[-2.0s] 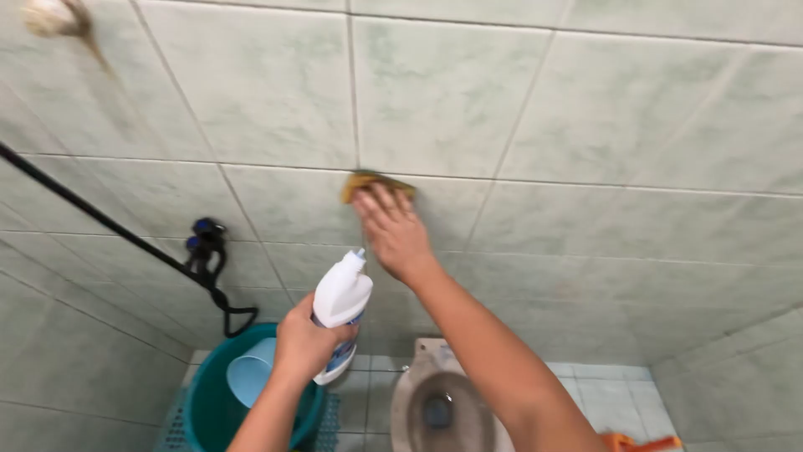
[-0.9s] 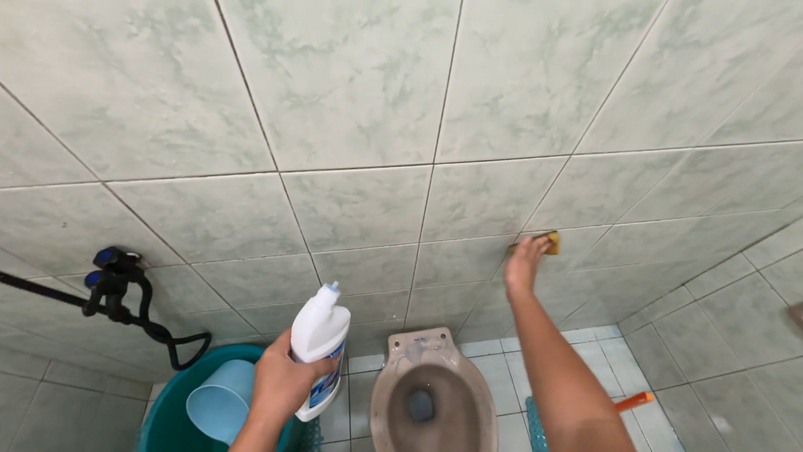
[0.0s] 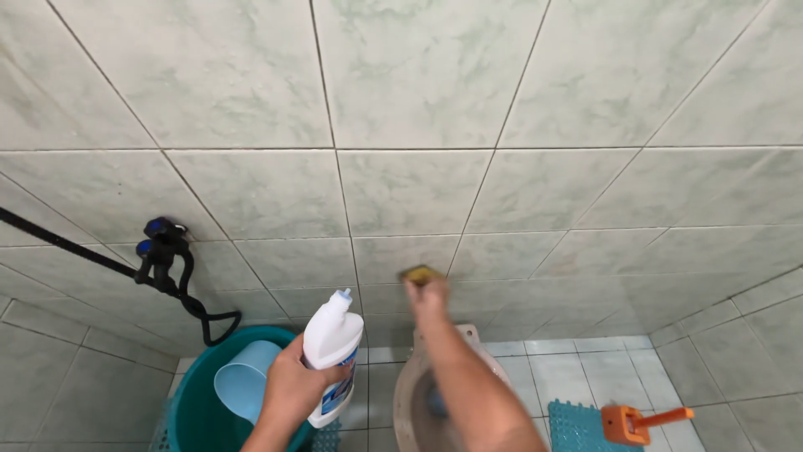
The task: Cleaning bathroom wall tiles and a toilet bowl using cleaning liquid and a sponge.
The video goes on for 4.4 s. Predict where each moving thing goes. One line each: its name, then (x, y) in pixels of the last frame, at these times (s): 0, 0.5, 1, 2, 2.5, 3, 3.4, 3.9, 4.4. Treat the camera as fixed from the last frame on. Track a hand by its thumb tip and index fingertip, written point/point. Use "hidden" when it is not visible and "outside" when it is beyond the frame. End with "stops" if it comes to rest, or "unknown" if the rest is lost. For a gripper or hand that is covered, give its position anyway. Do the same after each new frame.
white cleaning liquid bottle: (333, 355) (326, 360) (354, 361) (361, 404) (345, 410) (341, 405) (341, 387) (342, 352) (348, 352)
yellow and green sponge: (420, 276) (534, 242) (443, 249) (470, 232) (472, 275) (374, 285) (433, 242) (416, 275) (399, 270)
left hand: (350, 366)/(328, 334) (342, 369)/(322, 337) (370, 376)/(348, 339) (381, 412)/(351, 382) (364, 416)/(336, 389) (355, 410)/(333, 385) (355, 389)/(335, 371) (355, 361)/(334, 347) (358, 365)/(340, 347)
right hand: (432, 269)/(424, 267) (527, 240)/(547, 239) (455, 277)/(435, 256) (472, 268)/(456, 241) (483, 307)/(461, 286) (386, 311)/(374, 290) (419, 273)/(422, 249) (423, 303)/(413, 285) (385, 298)/(384, 274)

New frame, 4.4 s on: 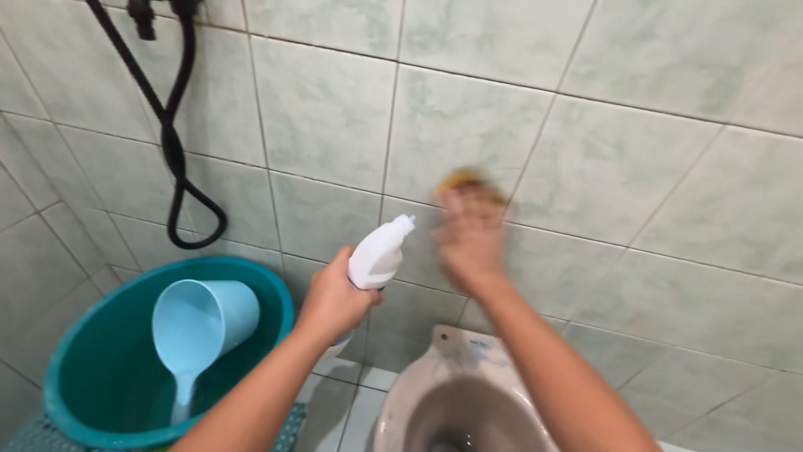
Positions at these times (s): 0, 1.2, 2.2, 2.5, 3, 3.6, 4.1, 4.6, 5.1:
white cleaning liquid bottle: (371, 272) (372, 286) (367, 282) (374, 297) (368, 311) (349, 313) (365, 315) (381, 328) (376, 328)
yellow and green sponge: (469, 191) (689, 254) (629, 157) (513, 258) (464, 273) (406, 243) (456, 248) (603, 309) (650, 323)
left hand: (381, 295)/(362, 264) (390, 291)/(378, 271) (385, 288)/(364, 267) (390, 295)/(373, 281) (388, 307)/(365, 289) (370, 308)/(348, 287) (387, 310)/(365, 286) (403, 324)/(377, 301) (397, 331)/(372, 304)
right hand: (438, 231)/(448, 190) (633, 242)/(683, 249) (563, 187)/(609, 161) (501, 291)/(494, 264) (475, 304)/(457, 279) (409, 277)/(393, 252) (463, 278)/(465, 248) (565, 286)/(600, 299) (621, 309)/(659, 314)

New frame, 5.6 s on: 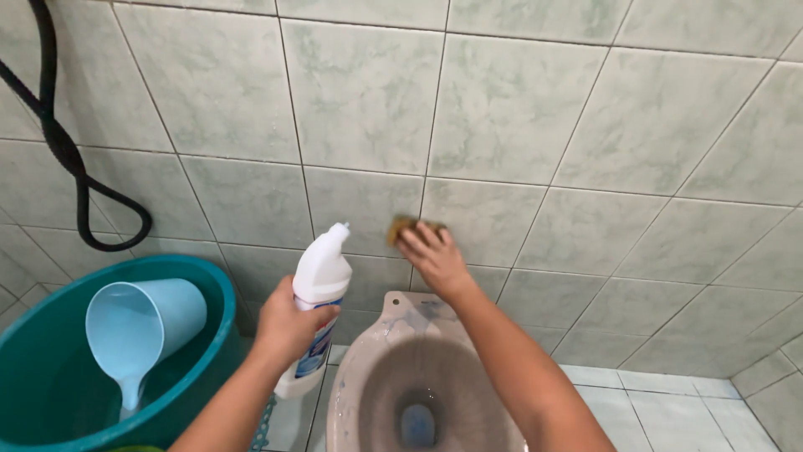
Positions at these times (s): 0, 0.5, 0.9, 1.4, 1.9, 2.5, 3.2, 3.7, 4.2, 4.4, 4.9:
white cleaning liquid bottle: (316, 308) (313, 305) (305, 310) (280, 260) (278, 239) (278, 288) (274, 325) (268, 332) (274, 331) (278, 330) (294, 324)
yellow and green sponge: (408, 231) (468, 209) (471, 232) (396, 284) (381, 304) (381, 293) (360, 210) (501, 250) (406, 224) (545, 238) (364, 212)
left hand: (336, 309)/(311, 288) (327, 320)/(306, 290) (320, 326)/(299, 296) (305, 270)/(314, 250) (316, 257)/(324, 244) (297, 292)/(303, 268) (288, 334)/(270, 303) (281, 344)/(265, 312) (288, 341)/(271, 309) (292, 340)/(273, 310) (308, 334)/(291, 304)
right hand: (421, 251)/(403, 235) (461, 235)/(456, 212) (469, 257)/(465, 229) (419, 275)/(398, 272) (404, 289)/(381, 288) (403, 281)/(379, 278) (366, 251)/(351, 219) (499, 282)/(489, 254) (412, 259)/(400, 230) (508, 258)/(529, 229) (387, 244)/(360, 218)

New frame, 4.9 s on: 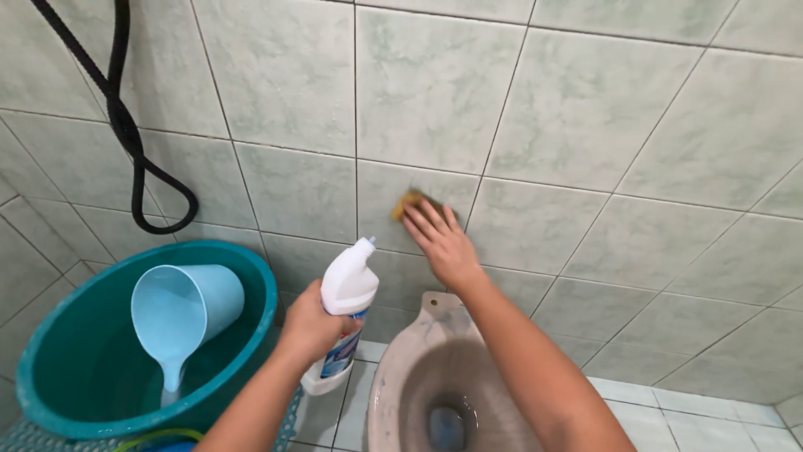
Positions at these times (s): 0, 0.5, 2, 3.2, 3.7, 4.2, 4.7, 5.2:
white cleaning liquid bottle: (344, 314) (338, 318) (354, 326) (357, 334) (347, 341) (348, 340) (341, 339) (356, 341)
yellow and green sponge: (413, 207) (637, 242) (481, 297) (436, 304) (480, 300) (500, 298) (365, 400) (373, 360)
left hand: (357, 324)/(340, 294) (352, 329)/(336, 296) (368, 339)/(349, 302) (372, 345)/(350, 312) (361, 351)/(341, 316) (360, 348)/(341, 313) (354, 353)/(334, 317) (359, 360)/(345, 325)
right hand: (433, 241)/(409, 213) (593, 243)/(627, 230) (478, 315)/(472, 297) (445, 336)/(428, 307) (471, 320)/(469, 296) (490, 315)/(487, 295) (392, 443)/(361, 416) (381, 401)/(361, 368)

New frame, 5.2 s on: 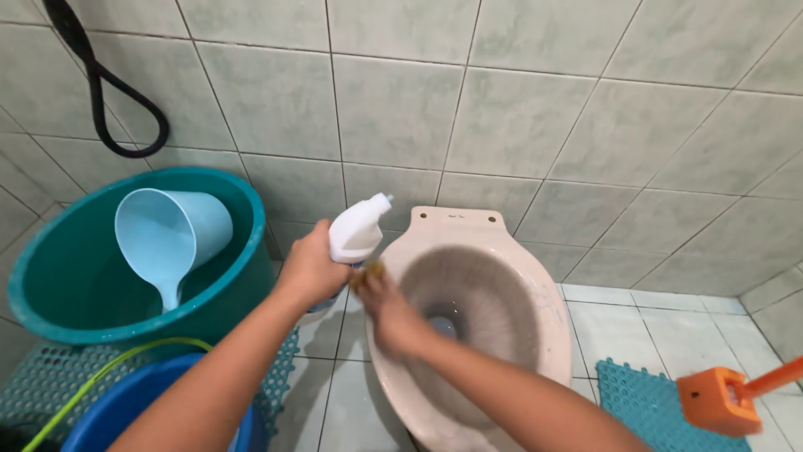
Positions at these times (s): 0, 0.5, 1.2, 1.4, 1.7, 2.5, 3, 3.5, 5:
white cleaning liquid bottle: (349, 251) (356, 252) (334, 274) (336, 267) (348, 267) (359, 271) (355, 273) (349, 267) (323, 282)
yellow and green sponge: (368, 276) (384, 274) (455, 267) (419, 276) (418, 276) (481, 258) (506, 268) (520, 272) (463, 292)
left hand: (353, 269)/(336, 237) (366, 271)/(344, 236) (346, 288)/(328, 251) (348, 282)/(328, 246) (361, 282)/(342, 245) (369, 290)/(352, 252) (368, 287)/(347, 250) (365, 276)/(337, 248) (338, 293)/(312, 262)
right hand: (379, 314)/(357, 285) (390, 314)/(378, 280) (438, 248)/(460, 267) (416, 249)/(405, 264) (423, 241)/(412, 257) (495, 302)/(478, 266) (509, 294)/(503, 269) (530, 300)/(519, 277) (489, 327)/(462, 301)

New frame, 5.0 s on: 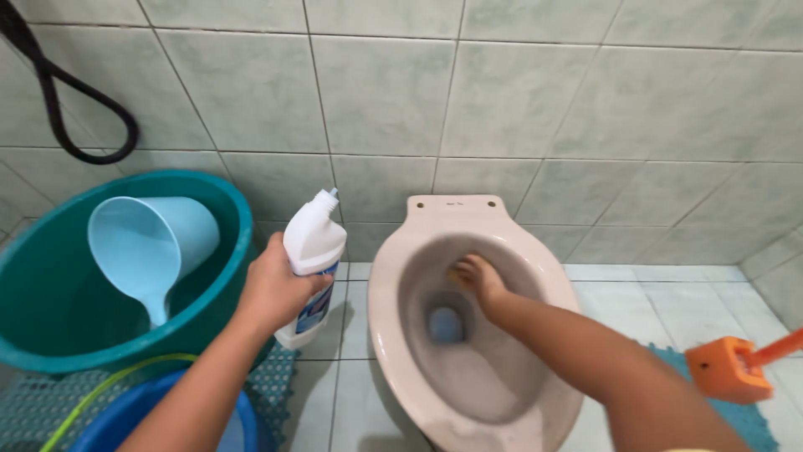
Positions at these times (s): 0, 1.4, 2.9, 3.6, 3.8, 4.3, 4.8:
white cleaning liquid bottle: (311, 267) (306, 276) (291, 272) (308, 269) (314, 267) (341, 244) (309, 264)
yellow and green sponge: (459, 270) (419, 273) (409, 326) (376, 309) (363, 272) (360, 274) (498, 200)
left hand: (329, 278)/(298, 247) (321, 285)/(290, 255) (311, 284)/(275, 253) (326, 282)/(295, 243) (330, 281)/(296, 246) (349, 267)/(320, 233) (325, 277)/(293, 240)
right hand: (487, 303)/(459, 279) (431, 248)/(412, 260) (413, 332)/(408, 340) (395, 329)/(376, 303) (375, 306)/(356, 282) (366, 316)/(349, 293) (481, 223)/(482, 198)

